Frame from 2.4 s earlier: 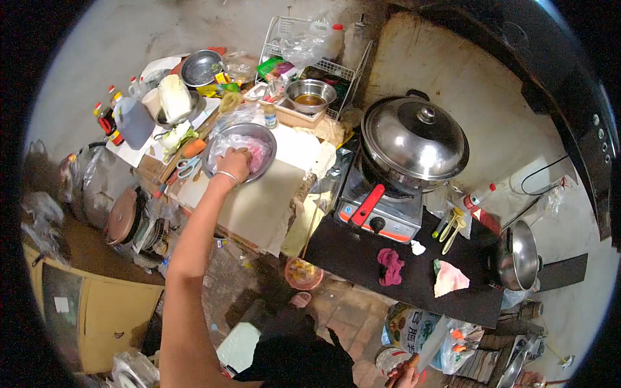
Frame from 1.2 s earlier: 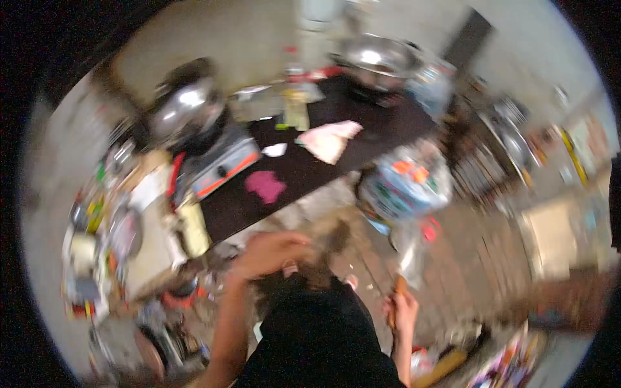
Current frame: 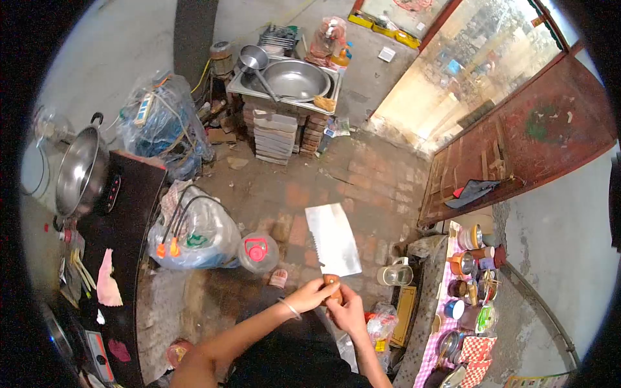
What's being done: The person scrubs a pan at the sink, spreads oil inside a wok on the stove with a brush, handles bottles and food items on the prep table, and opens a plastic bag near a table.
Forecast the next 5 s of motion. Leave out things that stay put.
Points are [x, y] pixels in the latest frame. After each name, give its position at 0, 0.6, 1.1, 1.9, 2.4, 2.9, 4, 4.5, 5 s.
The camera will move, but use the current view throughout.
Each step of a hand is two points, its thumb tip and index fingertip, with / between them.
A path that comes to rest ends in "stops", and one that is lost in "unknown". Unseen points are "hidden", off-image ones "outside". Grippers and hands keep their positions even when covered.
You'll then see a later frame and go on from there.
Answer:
cleaver with wooden handle: [333, 248] [355, 146] [293, 102] [281, 66] [290, 57] [293, 59] [299, 58] [293, 59] [287, 56]
yellow-brown scrubbing sponge: [324, 102] [324, 102] [324, 102] [326, 78] [297, 79] [290, 65] [282, 59] [288, 68] [287, 56]
left hand: [339, 286]/[340, 289] [358, 171]/[359, 175] [295, 117]/[299, 122] [282, 70]/[285, 75] [289, 56]/[293, 63] [291, 59]/[296, 65] [297, 56]/[301, 63] [291, 58]/[295, 64] [285, 56]/[290, 63]
right hand: [332, 297]/[332, 289] [392, 200]/[389, 196] [357, 134]/[355, 128] [332, 77]/[330, 75] [299, 77]/[297, 76] [294, 63]/[291, 63] [286, 57]/[284, 57] [291, 64]/[290, 65] [296, 56]/[292, 55]

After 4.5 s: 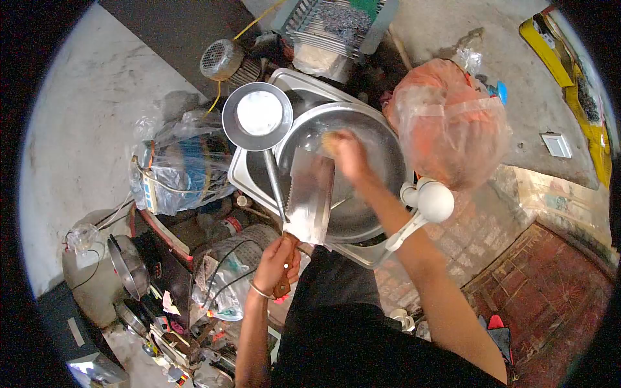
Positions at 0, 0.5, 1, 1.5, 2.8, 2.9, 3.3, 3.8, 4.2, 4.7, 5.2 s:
cleaver with wooden handle: [307, 206] [297, 183] [296, 179] [297, 192] [302, 193] [307, 192] [314, 198] [325, 190] [326, 195] [298, 209] [305, 203]
yellow-brown scrubbing sponge: [330, 144] [287, 204] [287, 199] [342, 176] [333, 170] [352, 167] [354, 152] [286, 202] [294, 211] [348, 177] [371, 154]
left hand: [287, 238]/[298, 246] [277, 220]/[293, 229] [256, 218]/[292, 226] [252, 220]/[299, 226] [290, 246]/[286, 230] [290, 246]/[287, 229] [295, 251]/[292, 234] [297, 252]/[293, 237] [300, 257]/[296, 240] [284, 263]/[279, 245] [288, 254]/[284, 239]
right hand: [333, 146]/[332, 143] [306, 215]/[299, 209] [306, 210]/[296, 201] [349, 189]/[338, 180] [337, 185]/[331, 175] [343, 178]/[337, 170] [348, 158]/[352, 154] [300, 208]/[295, 198] [314, 209]/[308, 203] [351, 187]/[345, 182] [365, 164]/[364, 162]

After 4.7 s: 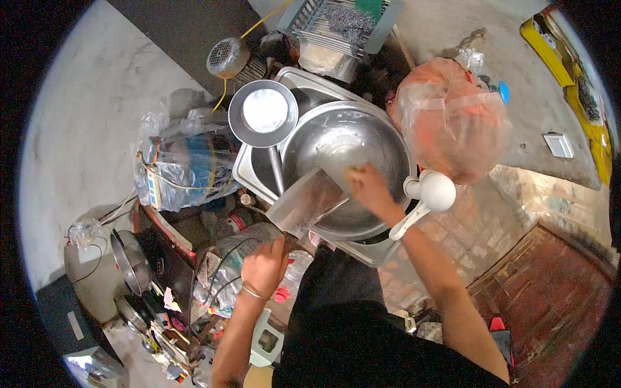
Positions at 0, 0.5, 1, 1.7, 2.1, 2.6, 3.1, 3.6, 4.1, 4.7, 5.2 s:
cleaver with wooden handle: [303, 206] [307, 197] [316, 197] [313, 177] [308, 202] [313, 198] [327, 177] [277, 204] [202, 276] [156, 292] hidden
yellow-brown scrubbing sponge: [352, 175] [374, 153] [338, 163] [294, 194] [374, 179] [374, 238] [358, 220] [384, 224] [383, 238] stops
left hand: [288, 258]/[283, 241] [292, 249]/[289, 235] [305, 243]/[304, 226] [278, 235]/[296, 230] [270, 249]/[292, 242] [273, 254]/[291, 247] [287, 254]/[298, 246] [241, 299]/[233, 284] [199, 313]/[196, 312] [154, 318]/[152, 321] unknown
right hand: [355, 184]/[349, 179] [369, 163]/[368, 161] [339, 167]/[338, 163] [305, 207]/[300, 195] [379, 183]/[375, 174] [381, 254]/[373, 248] [349, 241]/[348, 236] [371, 255]/[362, 243] [353, 291]/[358, 281] [345, 294]/[351, 286] unknown

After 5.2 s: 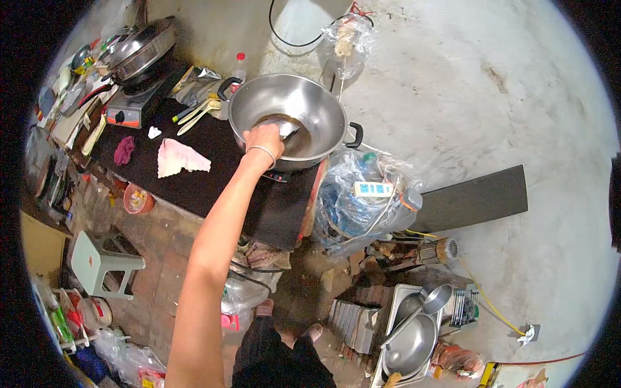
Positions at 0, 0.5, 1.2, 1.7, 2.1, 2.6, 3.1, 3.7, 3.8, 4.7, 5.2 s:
long-handled steel water scoop: [437, 300] [437, 300] [437, 300] [437, 300] [437, 300] [437, 300] [448, 355] [437, 370] [438, 369] [442, 349] [394, 157]

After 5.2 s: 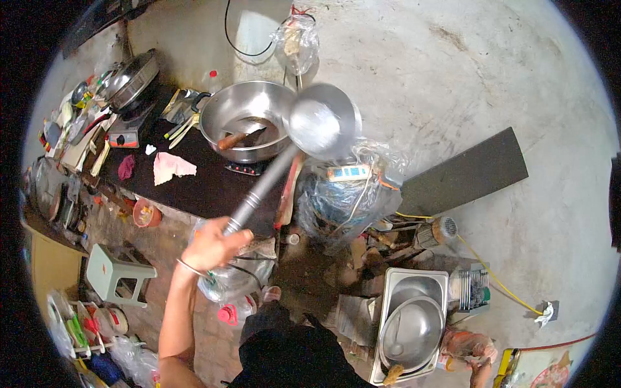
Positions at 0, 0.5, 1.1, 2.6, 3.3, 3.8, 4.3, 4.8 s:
cleaver with wooden handle: [244, 134] [244, 134] [244, 134] [244, 134] [244, 134] [245, 123] [251, 120] [214, 119]
long-handled steel water scoop: [320, 124] [234, 94] [296, 75] [436, 283] stops
left hand: [252, 237]/[241, 244] [201, 162]/[188, 168] [237, 187]/[228, 191] [271, 211]/[274, 213] [209, 178]/[213, 179] [198, 261]/[200, 261] [247, 144]/[261, 151] [221, 161]/[220, 163]
right hand: [475, 363]/[487, 358] [472, 364]/[486, 359] [472, 364]/[488, 359] [385, 364]/[386, 359] [227, 161]/[234, 144] [242, 119]/[242, 120] [260, 160]/[257, 153] [374, 337]/[379, 332]

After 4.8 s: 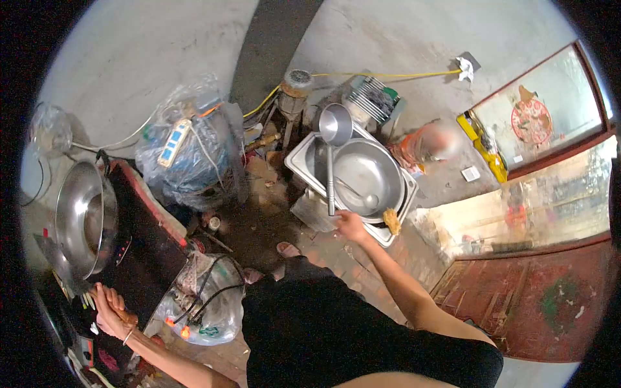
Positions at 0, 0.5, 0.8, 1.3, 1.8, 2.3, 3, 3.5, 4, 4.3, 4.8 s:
cleaver with wooden handle: [70, 267] [84, 276] [100, 344] [141, 379] outside outside outside outside outside outside [97, 348]
yellow-brown scrubbing sponge: [391, 221] [391, 213] [387, 216] hidden hidden hidden hidden hidden [370, 281] [370, 281] hidden
left hand: [97, 286]/[99, 286] [120, 288]/[123, 289] [146, 343]/[148, 340] [161, 377]/[163, 377] outside/[160, 385] outside outside outside outside outside [113, 387]/[114, 387]
right hand: [335, 223]/[335, 214] [386, 218]/[388, 215] [384, 216]/[387, 213] [363, 212]/[365, 209] [328, 219]/[330, 221] [255, 233]/[249, 229] [291, 334]/[285, 328] [277, 370]/[271, 362] [203, 382]/[201, 376] [138, 369]/[138, 365] [91, 311]/[88, 304]

